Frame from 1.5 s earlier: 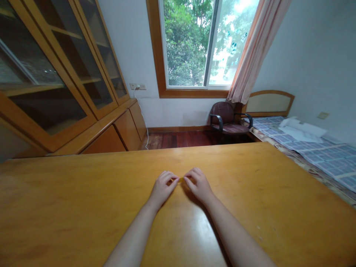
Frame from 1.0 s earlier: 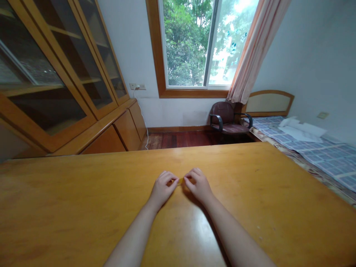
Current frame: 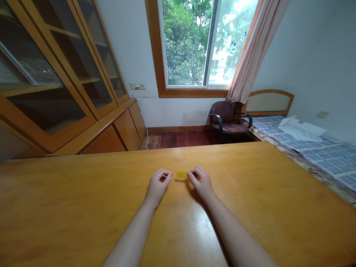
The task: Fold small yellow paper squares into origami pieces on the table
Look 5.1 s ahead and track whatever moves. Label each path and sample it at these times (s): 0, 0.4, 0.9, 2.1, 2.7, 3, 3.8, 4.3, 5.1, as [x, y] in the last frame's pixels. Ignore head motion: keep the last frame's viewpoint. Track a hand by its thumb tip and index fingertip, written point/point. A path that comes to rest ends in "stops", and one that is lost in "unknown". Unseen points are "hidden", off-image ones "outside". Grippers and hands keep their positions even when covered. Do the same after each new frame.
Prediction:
left hand: [170, 174]/[172, 178] [176, 177]/[178, 177] [176, 177]/[177, 181] [176, 176]/[178, 176] [180, 182]/[181, 175] [181, 183]/[182, 175] [180, 181]/[181, 174] [180, 182]/[181, 175] [177, 179]/[179, 174]

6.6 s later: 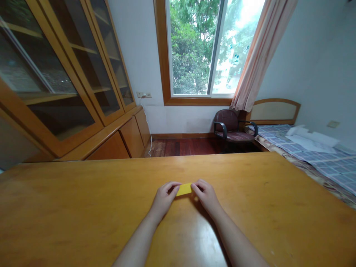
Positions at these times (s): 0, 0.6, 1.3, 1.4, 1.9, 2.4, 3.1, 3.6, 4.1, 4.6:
left hand: [179, 187]/[181, 187] [178, 187]/[181, 186] [179, 187]/[181, 186] [179, 187]/[182, 186] [183, 195]/[185, 185] [183, 193]/[184, 185] [180, 188]/[181, 183] [181, 188]/[181, 190] [183, 191]/[183, 195] [178, 186]/[179, 190]
right hand: [192, 184]/[192, 193] [192, 184]/[192, 192] [192, 185]/[192, 193] [192, 185]/[191, 193] [193, 184]/[192, 191] [193, 184]/[192, 192] [193, 184]/[192, 191] [191, 188]/[189, 190] [189, 191]/[187, 194] [195, 183]/[194, 186]

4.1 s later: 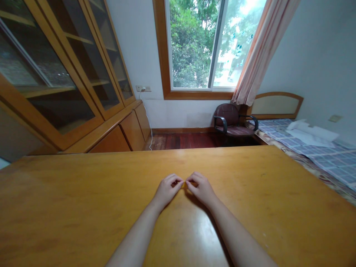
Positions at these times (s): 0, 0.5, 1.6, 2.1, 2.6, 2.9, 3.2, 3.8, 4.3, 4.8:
small yellow origami paper: [185, 185] [184, 179] stops
left hand: [182, 182]/[183, 185] [178, 177]/[179, 180] [176, 177]/[176, 180] [175, 174]/[176, 174] [182, 184]/[184, 174] [183, 185]/[185, 176] [183, 183]/[184, 175] [182, 181]/[183, 174] [185, 183]/[186, 175] [181, 178]/[184, 176]
right hand: [188, 182]/[186, 185] [194, 174]/[193, 177] [193, 175]/[193, 180] [193, 174]/[193, 180] [192, 176]/[191, 181] [191, 176]/[191, 181] [192, 175]/[192, 182] [189, 180]/[188, 183] [189, 177]/[190, 181] [189, 177]/[189, 182]

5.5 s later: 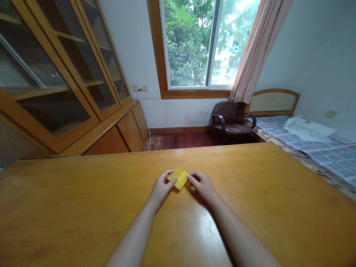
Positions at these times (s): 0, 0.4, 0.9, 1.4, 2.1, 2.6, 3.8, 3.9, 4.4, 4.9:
left hand: [177, 178]/[177, 172] [178, 179]/[179, 178] [181, 182]/[180, 173] [177, 178]/[177, 170] [173, 179]/[178, 175] [179, 183]/[180, 178] [180, 182]/[178, 173] [180, 182]/[180, 172] [179, 181]/[181, 177] [178, 180]/[177, 176]

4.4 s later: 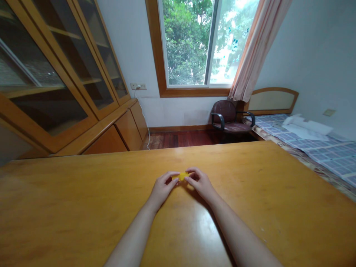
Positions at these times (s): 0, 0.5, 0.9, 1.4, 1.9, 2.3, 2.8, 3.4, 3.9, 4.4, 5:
right hand: [186, 179]/[186, 173] [187, 179]/[187, 178] [186, 179]/[184, 178] [186, 179]/[185, 181] [185, 180]/[184, 172] [185, 180]/[184, 173] [185, 179]/[185, 174] [185, 179]/[185, 173] [186, 179]/[185, 173] [186, 179]/[185, 173] [185, 179]/[182, 177]

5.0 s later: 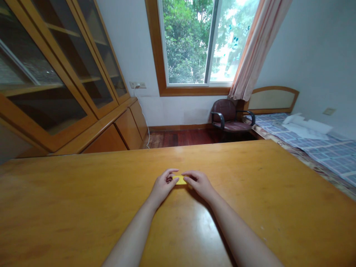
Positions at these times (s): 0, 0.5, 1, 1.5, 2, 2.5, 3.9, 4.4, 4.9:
right hand: [185, 178]/[181, 176] [184, 180]/[181, 179] [184, 180]/[183, 183] [186, 178]/[185, 179] [185, 180]/[185, 182] stops

